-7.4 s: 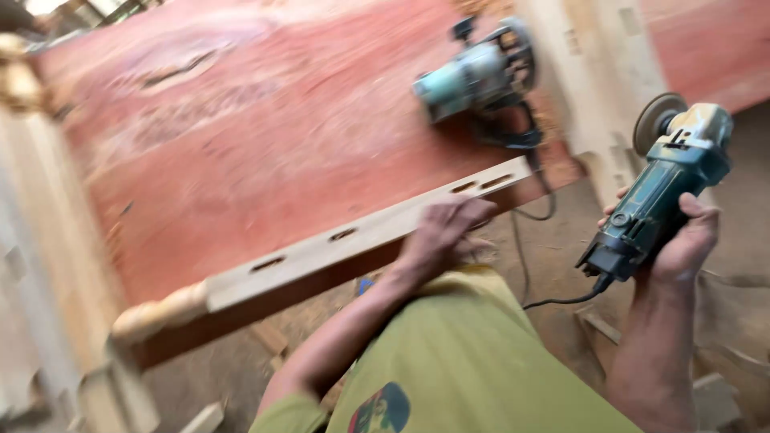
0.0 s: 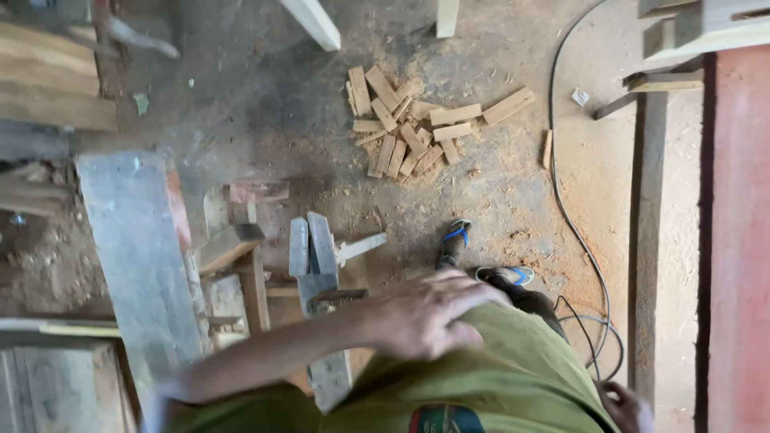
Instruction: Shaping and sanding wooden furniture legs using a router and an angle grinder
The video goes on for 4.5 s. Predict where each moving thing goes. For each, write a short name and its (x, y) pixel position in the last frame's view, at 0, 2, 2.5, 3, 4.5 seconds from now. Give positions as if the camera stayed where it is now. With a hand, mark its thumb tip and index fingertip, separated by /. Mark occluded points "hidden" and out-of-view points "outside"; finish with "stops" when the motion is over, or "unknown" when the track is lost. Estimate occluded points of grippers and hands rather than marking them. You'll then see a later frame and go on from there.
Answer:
left hand: (482, 339)/(508, 307) (601, 399)/(591, 411) unknown
right hand: (598, 388)/(598, 384) (755, 404)/(748, 389) outside outside outside

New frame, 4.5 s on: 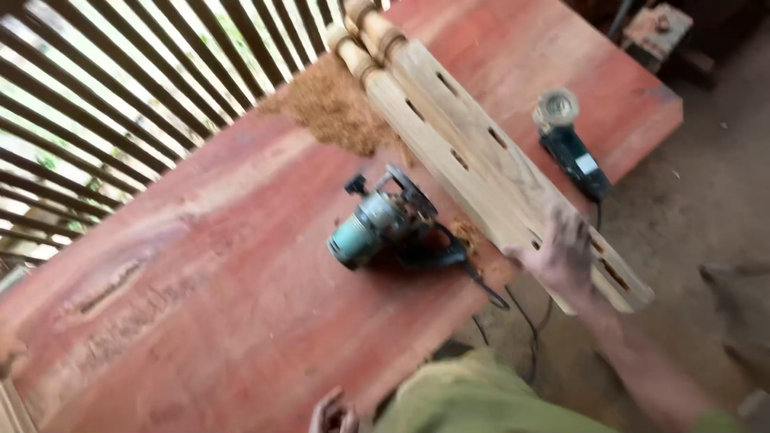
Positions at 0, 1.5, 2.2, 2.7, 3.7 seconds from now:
turned wooden leg with slots: (448, 166) (172, 394) (264, 425) (237, 350) (250, 318)
teal and silver plunge router: (383, 221) (383, 221) (383, 221) (383, 221) (387, 204)
left hand: (346, 421)/(328, 390) (150, 373)/(175, 351) (199, 432)/(191, 425) outside (287, 329)/(257, 352)
right hand: (500, 248)/(553, 202) outside/(371, 408) outside/(400, 402) (351, 329)/(354, 310) (431, 264)/(421, 245)

